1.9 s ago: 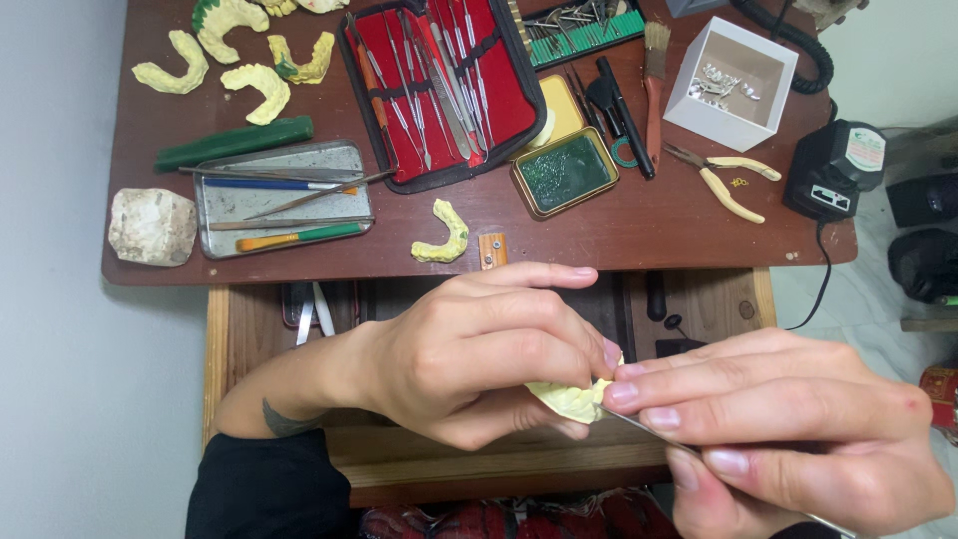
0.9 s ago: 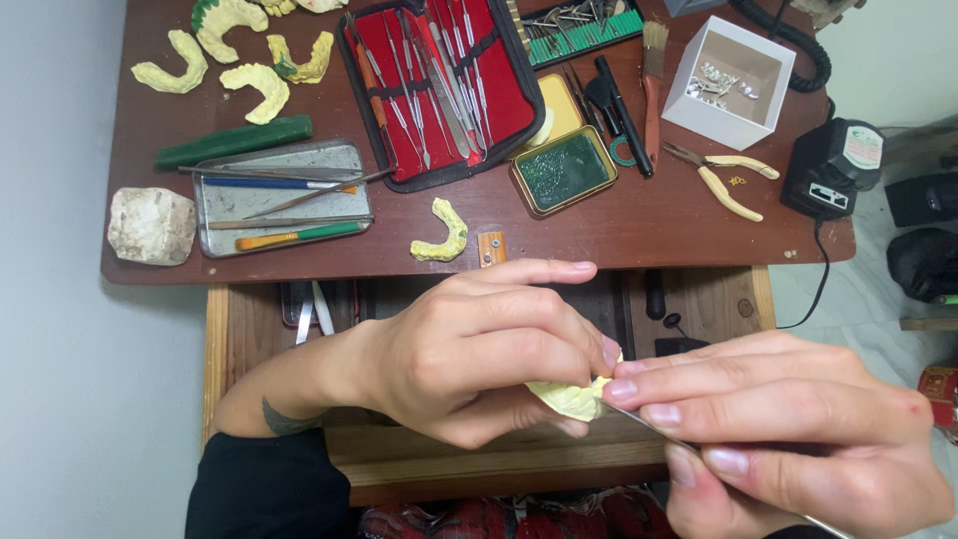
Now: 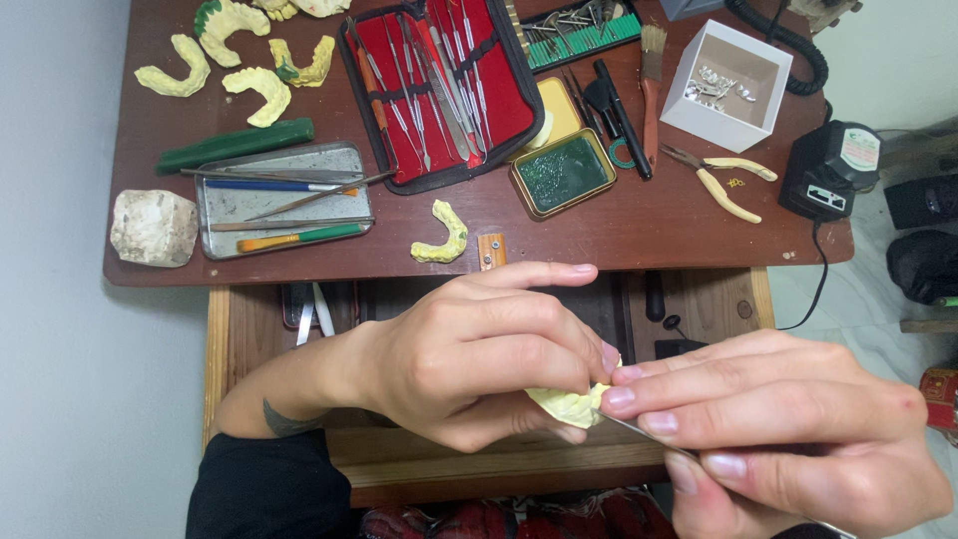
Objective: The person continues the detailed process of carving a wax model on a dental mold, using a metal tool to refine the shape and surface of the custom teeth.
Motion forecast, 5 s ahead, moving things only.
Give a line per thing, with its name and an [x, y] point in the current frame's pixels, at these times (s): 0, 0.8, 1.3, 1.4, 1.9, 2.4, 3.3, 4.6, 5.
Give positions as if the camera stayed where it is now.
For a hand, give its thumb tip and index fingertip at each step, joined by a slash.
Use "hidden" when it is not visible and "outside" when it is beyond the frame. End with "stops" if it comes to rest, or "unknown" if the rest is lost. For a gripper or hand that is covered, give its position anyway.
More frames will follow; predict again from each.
pale yellow dental mold: [576, 404] [577, 405] [577, 409] [577, 408] [578, 408] [590, 432] [608, 369] [615, 375] [589, 399]
thin metal carving tool: [748, 485] [748, 486] [748, 490] [748, 489] [751, 489] [779, 491] [783, 442] [798, 424] [800, 425]
left hand: [575, 430]/[590, 393] [572, 432]/[589, 393] [578, 439]/[589, 396] [576, 434]/[586, 396] [579, 435]/[588, 395] [572, 461]/[586, 419] [566, 386]/[590, 365] [577, 402]/[575, 385] [566, 442]/[529, 424]
right hand: [670, 465]/[711, 464] [668, 472]/[711, 470] [667, 473]/[721, 476] [668, 472]/[718, 474] [675, 475]/[721, 471] [705, 462]/[700, 431] [726, 414]/[775, 421] [753, 417]/[804, 418] [737, 411]/[790, 408]

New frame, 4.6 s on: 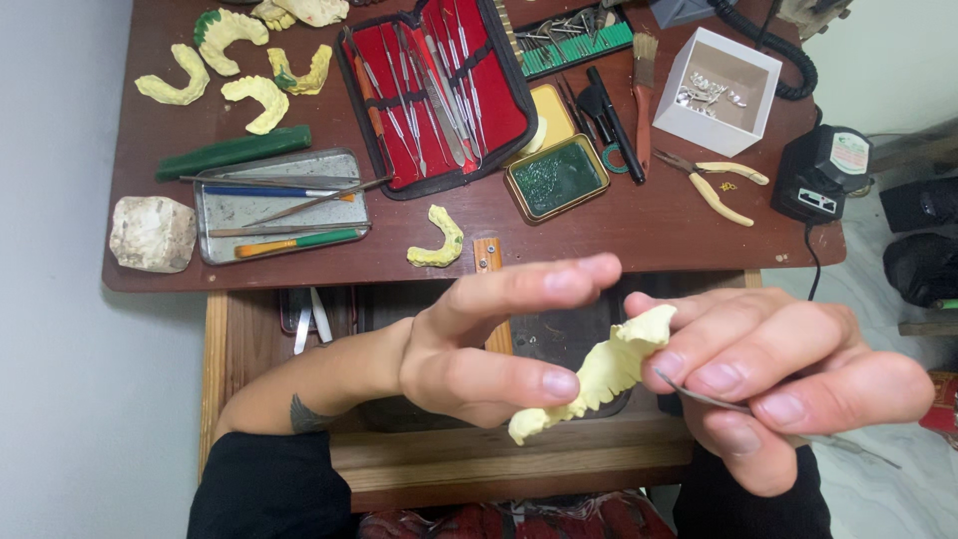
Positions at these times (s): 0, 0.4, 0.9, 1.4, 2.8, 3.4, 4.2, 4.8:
pale yellow dental mold: [602, 374] [576, 397] [563, 411] [570, 412] [569, 410] [569, 417] stops
thin metal carving tool: [778, 419] [780, 420] [771, 454] [775, 446] [774, 463] [776, 473] [780, 479] [781, 480]
left hand: [566, 402]/[562, 384] [553, 440]/[516, 421] [568, 466]/[406, 380] [557, 472]/[413, 355] [452, 491]/[419, 490] [512, 490]/[416, 488] [568, 438]/[411, 461] [577, 446]/[414, 463]
right hand: [736, 413]/[783, 414] [720, 409]/[769, 404] [692, 416]/[735, 427] [700, 417]/[746, 425] [688, 429]/[734, 436] [688, 439]/[731, 446] [691, 445]/[744, 449] [693, 448]/[742, 452]

